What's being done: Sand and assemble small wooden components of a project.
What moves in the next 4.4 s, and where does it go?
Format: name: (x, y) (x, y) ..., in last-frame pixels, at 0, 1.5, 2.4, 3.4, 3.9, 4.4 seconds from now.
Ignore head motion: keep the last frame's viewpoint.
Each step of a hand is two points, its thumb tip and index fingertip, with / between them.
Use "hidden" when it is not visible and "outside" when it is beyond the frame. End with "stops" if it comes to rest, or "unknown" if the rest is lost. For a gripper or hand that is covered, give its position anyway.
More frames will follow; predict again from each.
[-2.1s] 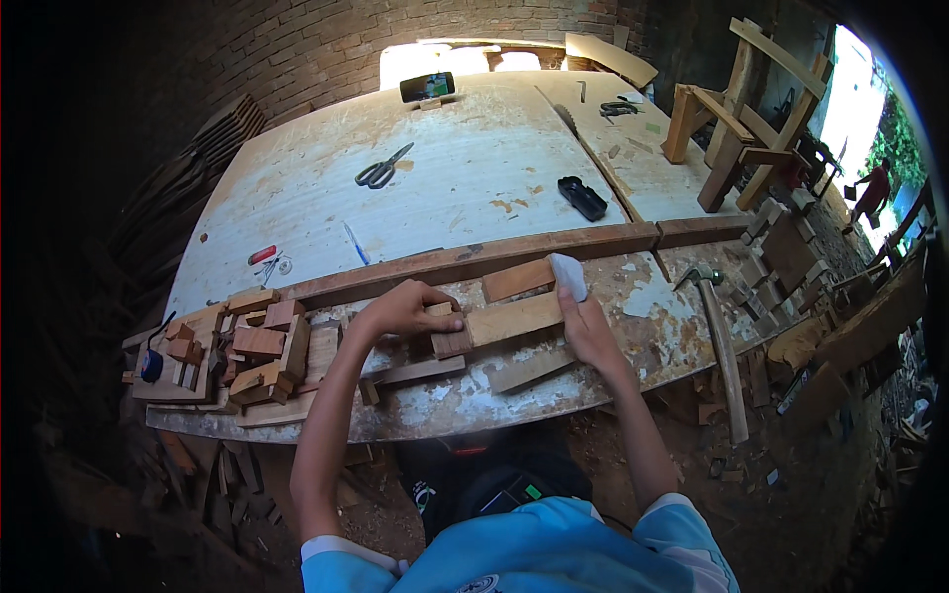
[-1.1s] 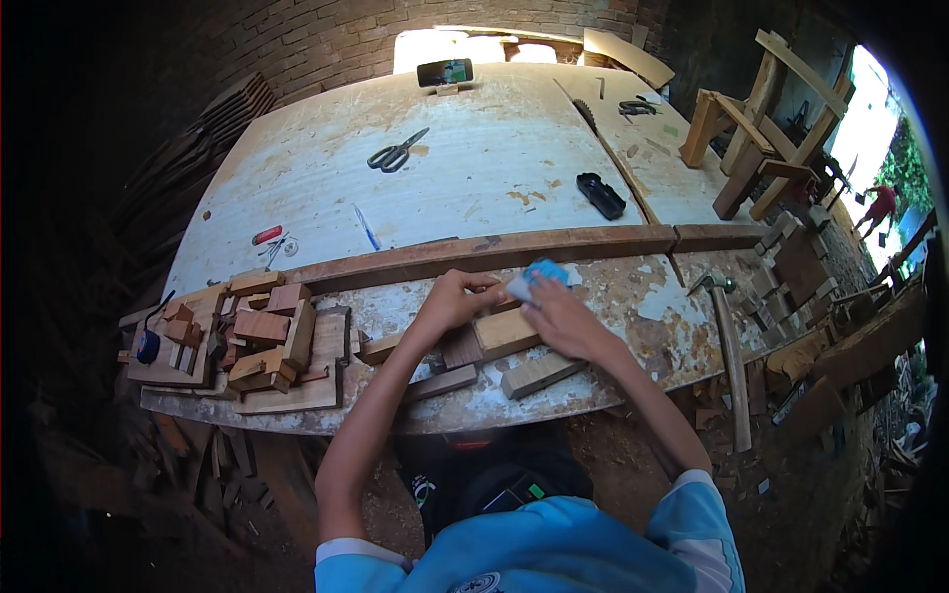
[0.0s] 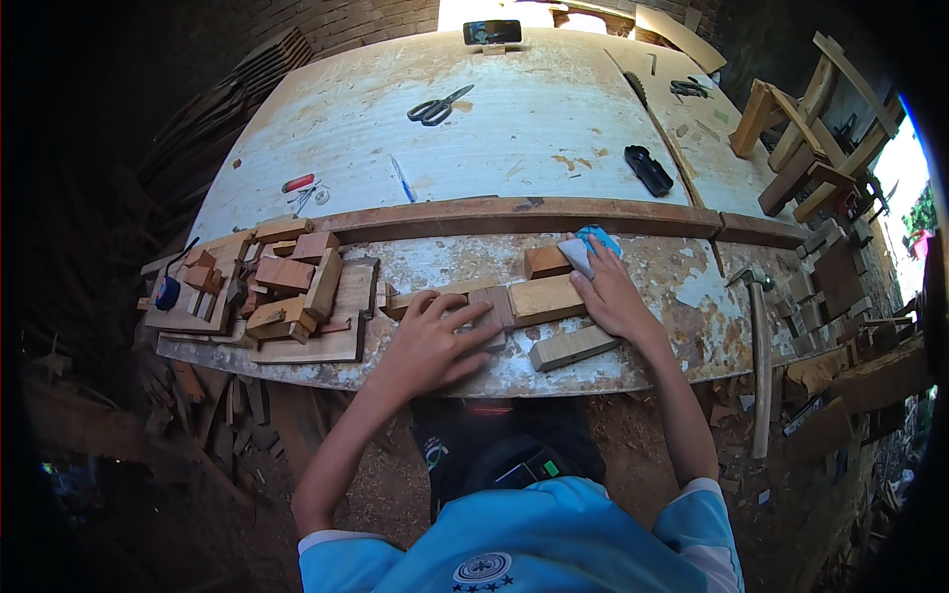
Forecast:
blue and white sandpaper: (587, 248) (589, 246) (556, 249) (545, 250) (569, 236) (689, 263)
left hand: (481, 356)/(491, 327) (542, 266)/(529, 245) (523, 265)/(531, 255) (518, 261)/(520, 254) (521, 264)/(521, 255) (526, 262)/(527, 253)
right hand: (575, 277)/(576, 245) (579, 267)/(579, 241) (543, 269)/(549, 261) (542, 265)/(547, 259) (540, 273)/(549, 256) (685, 267)/(667, 285)

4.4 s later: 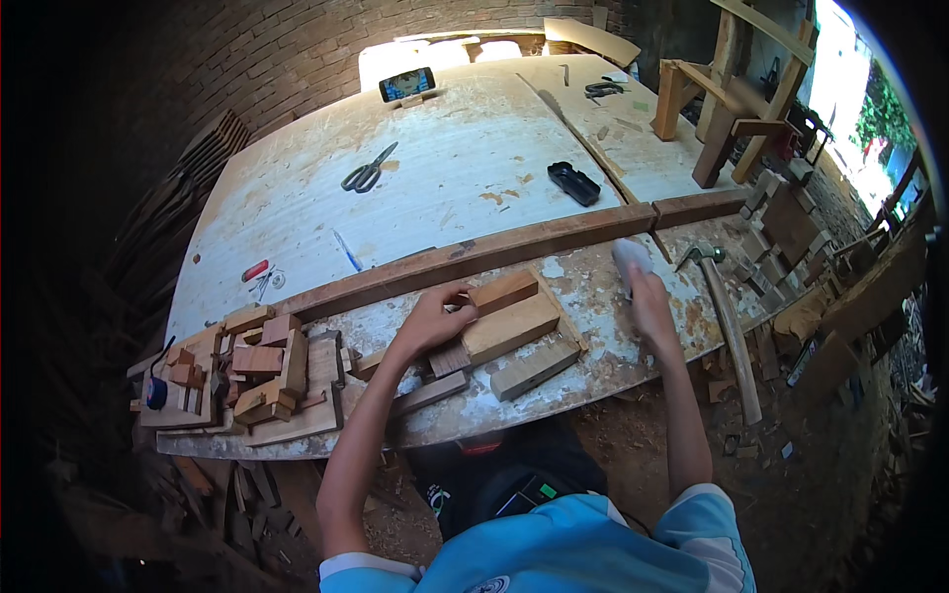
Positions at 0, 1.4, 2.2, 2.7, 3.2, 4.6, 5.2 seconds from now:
blue and white sandpaper: (630, 261) (600, 296) (551, 281) (415, 346) (471, 327) (480, 321) (487, 323)
small wooden block: hidden hidden hidden hidden hidden (325, 392) (336, 360)
left hand: (472, 304)/(472, 294) (490, 289)/(489, 294) (475, 362)/(457, 320) (479, 365)/(464, 326) (479, 357)/(459, 321) (335, 398)/(334, 368) (363, 368)/(354, 337)
right hand: (626, 267)/(615, 288) (602, 305)/(601, 274) (586, 312)/(571, 297) (528, 348)/(492, 328) (565, 325)/(542, 303) (540, 326)/(529, 283) (538, 332)/(527, 283)

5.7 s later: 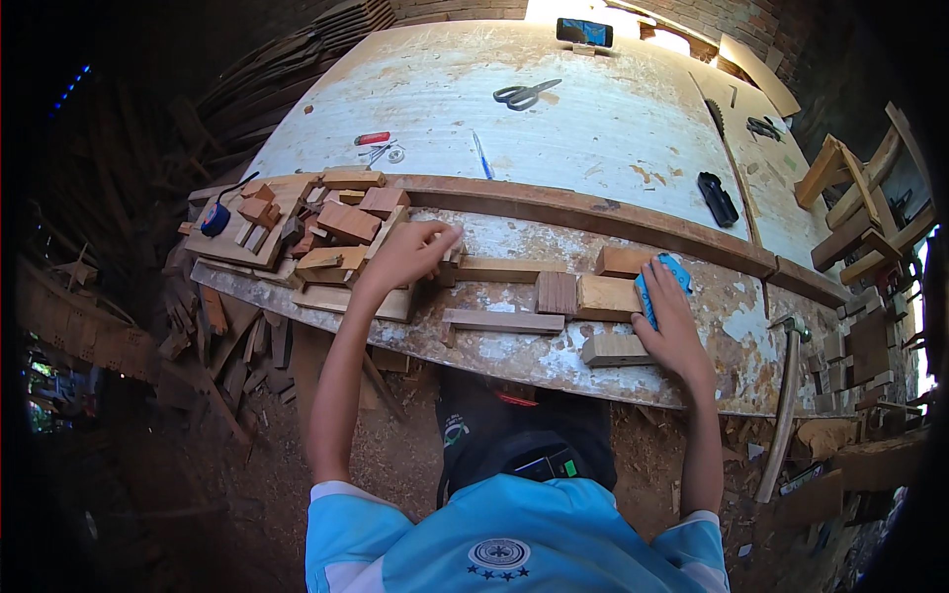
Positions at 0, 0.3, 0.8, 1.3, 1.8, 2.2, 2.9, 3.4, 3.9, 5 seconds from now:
wooden block figure assembly: (590, 296) (590, 296) (590, 296) (590, 296) (583, 296) (601, 293) (585, 297) (589, 285) (568, 258) (579, 240)
blue and white sandpaper: (663, 283) (663, 284) (664, 277) (660, 268) (641, 254) (754, 299) (737, 331) stops
claw hammer with wooden handle: (787, 390) (787, 390) (787, 390) (787, 390) (787, 390) (787, 390) (792, 375) (704, 368) (708, 380) (703, 339)
left hand: (457, 238)/(454, 246) (465, 239)/(460, 243) (493, 248)/(478, 232) (576, 313)/(575, 259) (566, 320)/(570, 262) (608, 302)/(599, 237) (466, 318)/(486, 329) (496, 285)/(496, 282) (545, 231)/(488, 207) (584, 241)/(564, 178)
right hand: (640, 318)/(650, 267) (643, 321)/(650, 267) (643, 311)/(651, 264) (635, 299)/(637, 259) (612, 283)/(612, 246) (727, 317)/(733, 293) (780, 369)/(794, 363) (690, 366)/(689, 345) (697, 389)/(684, 356) (677, 325)/(679, 287)

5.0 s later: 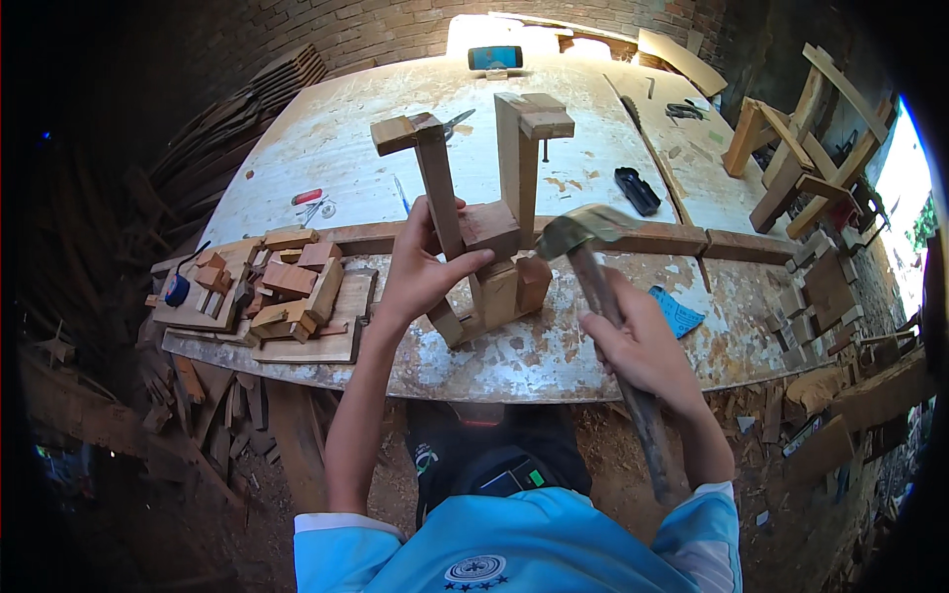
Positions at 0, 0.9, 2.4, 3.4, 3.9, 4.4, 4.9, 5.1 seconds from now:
wooden block figure assembly: (489, 259) (498, 257) (454, 345) (502, 374) (500, 370) (452, 340) (464, 345) (468, 339)
claw hammer with wooden handle: (611, 326) (617, 331) (672, 385) (601, 403) (586, 414) (672, 398) (675, 331) (680, 337)
left hand: (487, 260)/(459, 207) (490, 273)/(470, 205) (449, 321)/(461, 289) (489, 429)/(473, 376) (485, 412)/(471, 372) (450, 303)/(449, 299) (497, 343)/(482, 276) (509, 356)/(492, 280)
right hand: (588, 319)/(588, 282) (588, 317)/(590, 302) (659, 372)/(657, 341) (573, 413)/(580, 351) (564, 422)/(570, 358) (655, 379)/(666, 341) (667, 335)/(675, 302) (673, 327)/(676, 298)

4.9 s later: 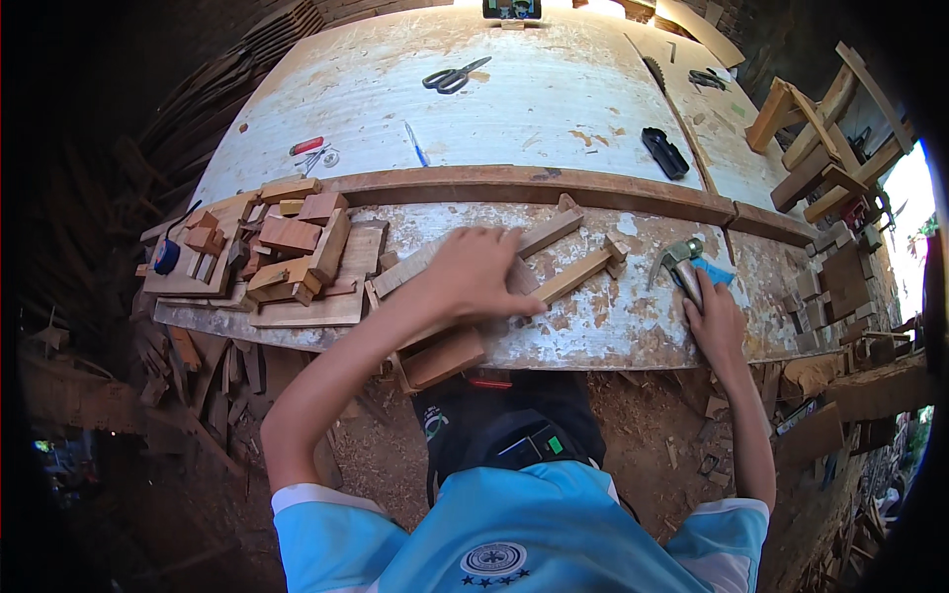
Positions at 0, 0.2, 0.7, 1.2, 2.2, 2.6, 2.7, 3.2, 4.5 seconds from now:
wooden block figure assembly: (482, 304) (486, 297) (472, 299) (474, 294) (489, 279) (505, 252) (511, 248) (488, 262) (479, 259)
claw hammer with wooden handle: (700, 301) (706, 309) (713, 318) stops
left hand: (523, 304)/(506, 230) (534, 318)/(516, 235) (471, 311)/(455, 266) (447, 327)/(431, 288) (470, 321)/(451, 268) (497, 292)/(474, 245) (506, 290)/(481, 245) (497, 293)/(472, 252) (466, 252)/(481, 201)
right hand: (691, 304)/(701, 271) (699, 297)/(704, 268) (582, 328)/(583, 284) (510, 315)/(512, 254) (543, 293)/(534, 234) (570, 251)/(548, 201) (567, 249)/(543, 197) (542, 239)/(517, 186) (485, 276)/(523, 227)

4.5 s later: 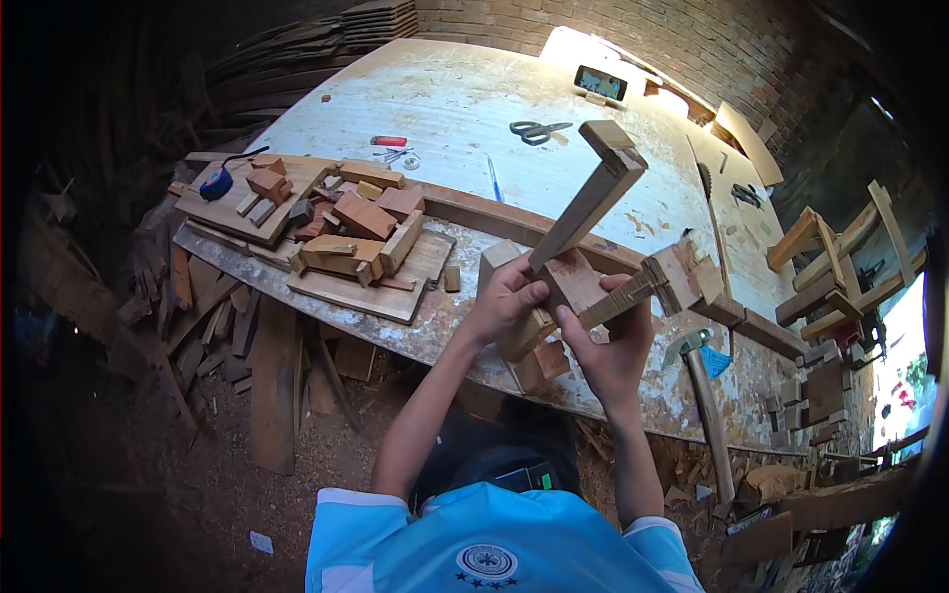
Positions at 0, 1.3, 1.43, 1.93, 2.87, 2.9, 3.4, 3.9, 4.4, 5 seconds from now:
wooden block figure assembly: (552, 296) (539, 311) (536, 313) (537, 322) (517, 281) (518, 279) (547, 303) (764, 398) hidden hidden
left hand: (544, 287)/(558, 250) (499, 303)/(528, 278) (505, 320)/(520, 289) (498, 322)/(510, 300) (500, 328)/(492, 291) (503, 329)/(497, 295) unknown
right hand: (558, 311)/(600, 281) (562, 324)/(584, 294) (555, 338)/(567, 305) (554, 382)/(573, 314) (502, 329)/(591, 260) (504, 322)/(589, 257) (537, 310)/(594, 254) (794, 416)/(804, 383) unknown

